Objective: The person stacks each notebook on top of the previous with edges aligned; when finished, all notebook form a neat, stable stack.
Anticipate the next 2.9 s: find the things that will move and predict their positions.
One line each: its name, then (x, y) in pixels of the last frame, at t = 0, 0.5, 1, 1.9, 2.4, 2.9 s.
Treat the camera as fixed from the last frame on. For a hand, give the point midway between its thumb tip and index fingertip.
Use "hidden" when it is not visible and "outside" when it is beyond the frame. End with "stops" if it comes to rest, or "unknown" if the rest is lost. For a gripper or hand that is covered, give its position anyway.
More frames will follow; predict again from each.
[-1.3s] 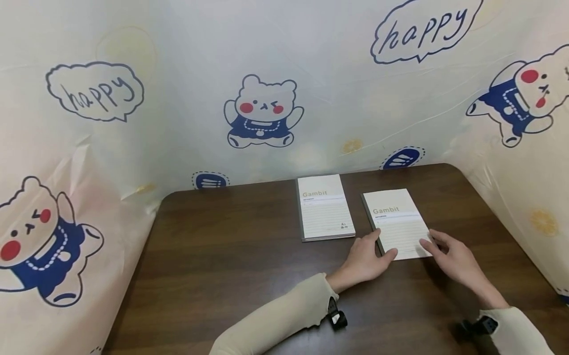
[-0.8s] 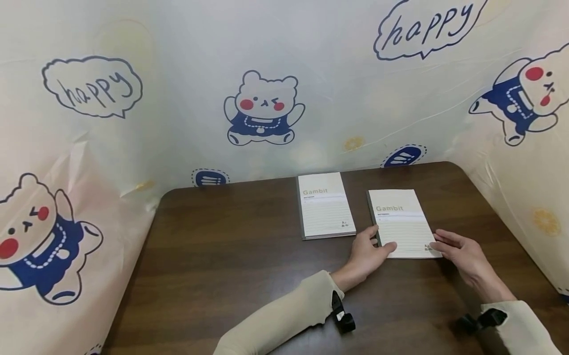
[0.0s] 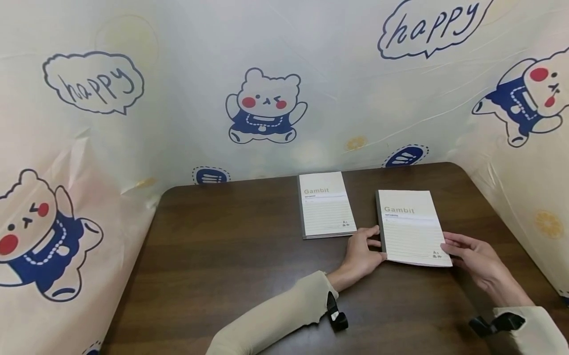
white Gambit notebook: (412, 227) (396, 213) (361, 201) (325, 200) stops
left hand: (375, 241) (360, 233) (328, 222) (295, 218) stops
right hand: (435, 239) (418, 224) (381, 211) (342, 207) stops

